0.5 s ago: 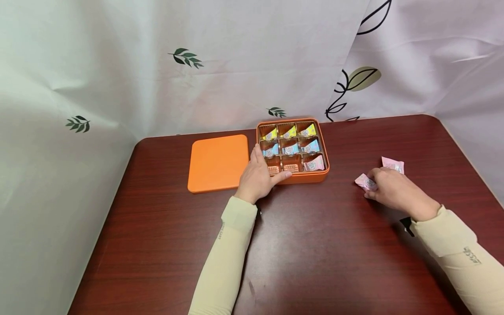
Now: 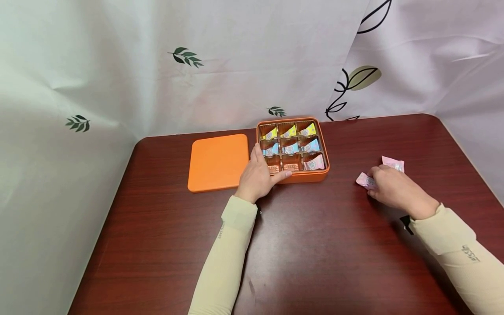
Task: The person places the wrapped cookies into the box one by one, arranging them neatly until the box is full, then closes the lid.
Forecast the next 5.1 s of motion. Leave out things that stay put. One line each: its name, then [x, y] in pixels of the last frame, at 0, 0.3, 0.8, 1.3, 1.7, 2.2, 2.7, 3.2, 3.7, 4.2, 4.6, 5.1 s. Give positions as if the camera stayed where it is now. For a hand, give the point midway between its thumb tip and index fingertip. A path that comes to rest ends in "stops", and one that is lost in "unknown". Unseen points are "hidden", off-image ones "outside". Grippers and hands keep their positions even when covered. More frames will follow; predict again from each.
pink wrapped cookie: [366, 181] [365, 180] [361, 174] [356, 169] [354, 168] [349, 164] [344, 162] [334, 161] [325, 160] [317, 160] [310, 161] [303, 161]
right hand: [372, 186] [371, 184] [366, 176] [361, 172] [359, 169] [353, 166] [347, 163] [337, 162] [328, 160] [319, 160] [311, 160] [303, 160]

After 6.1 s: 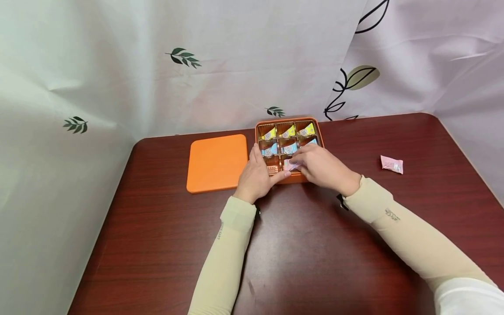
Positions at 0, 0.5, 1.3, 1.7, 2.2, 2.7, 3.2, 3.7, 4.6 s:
right hand: [293, 164] [289, 165] [288, 169] [289, 170] [291, 166] [303, 162] [317, 160] [329, 161] [355, 164]

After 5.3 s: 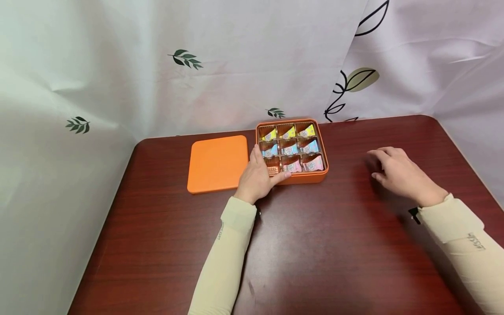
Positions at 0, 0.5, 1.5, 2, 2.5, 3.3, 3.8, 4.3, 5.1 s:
pink wrapped cookie: [391, 165] [390, 165] [391, 165] [389, 165] [386, 161] [385, 158] [379, 158] [375, 156] [363, 151]
right hand: [372, 164] [386, 163] [396, 166] [396, 166] [392, 163] [392, 153] [386, 157] [381, 156] [370, 152]

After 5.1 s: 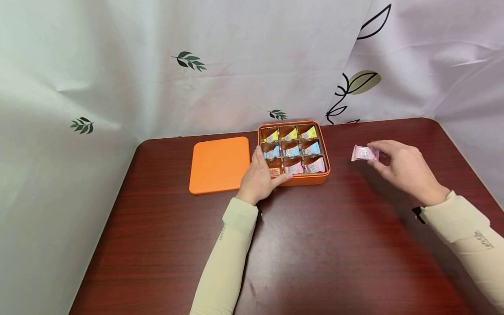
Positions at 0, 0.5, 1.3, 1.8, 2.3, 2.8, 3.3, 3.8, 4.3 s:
pink wrapped cookie: [365, 153] [355, 152] [338, 153] [327, 156] [313, 159] [301, 160] [291, 163] [282, 166] [278, 166]
right hand: [371, 153] [361, 152] [341, 153] [329, 155] [314, 159] [301, 160] [290, 163] [280, 165] [276, 165]

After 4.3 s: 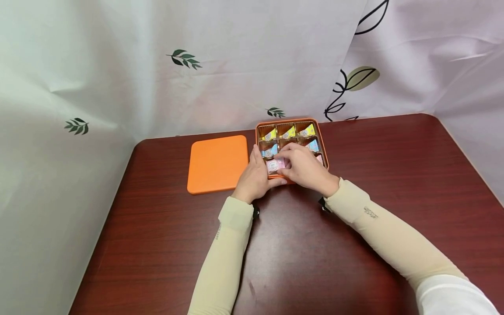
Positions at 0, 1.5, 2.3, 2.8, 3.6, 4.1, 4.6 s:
left hand: [268, 162] [267, 161] [267, 161] [267, 161] [253, 160] [232, 156] [212, 159]
right hand: [274, 164] [267, 166] [268, 166] [267, 165] [260, 160] [247, 169] [231, 176]

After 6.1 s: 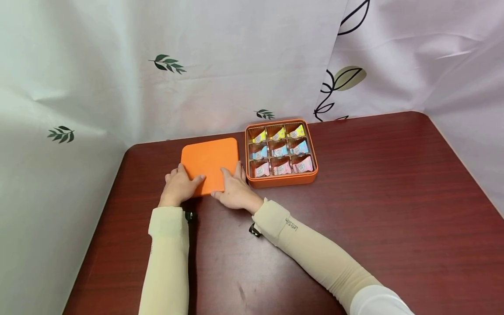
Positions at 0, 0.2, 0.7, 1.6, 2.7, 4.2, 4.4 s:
orange square box lid: [210, 166] [210, 166] [206, 167] [200, 165] [209, 160] [239, 153] [243, 152]
left hand: [184, 170] [185, 171] [180, 173] [175, 175] [183, 163] [213, 155] [218, 153]
right hand: [211, 180] [212, 179] [216, 172] [217, 164] [229, 153] [257, 149] [262, 148]

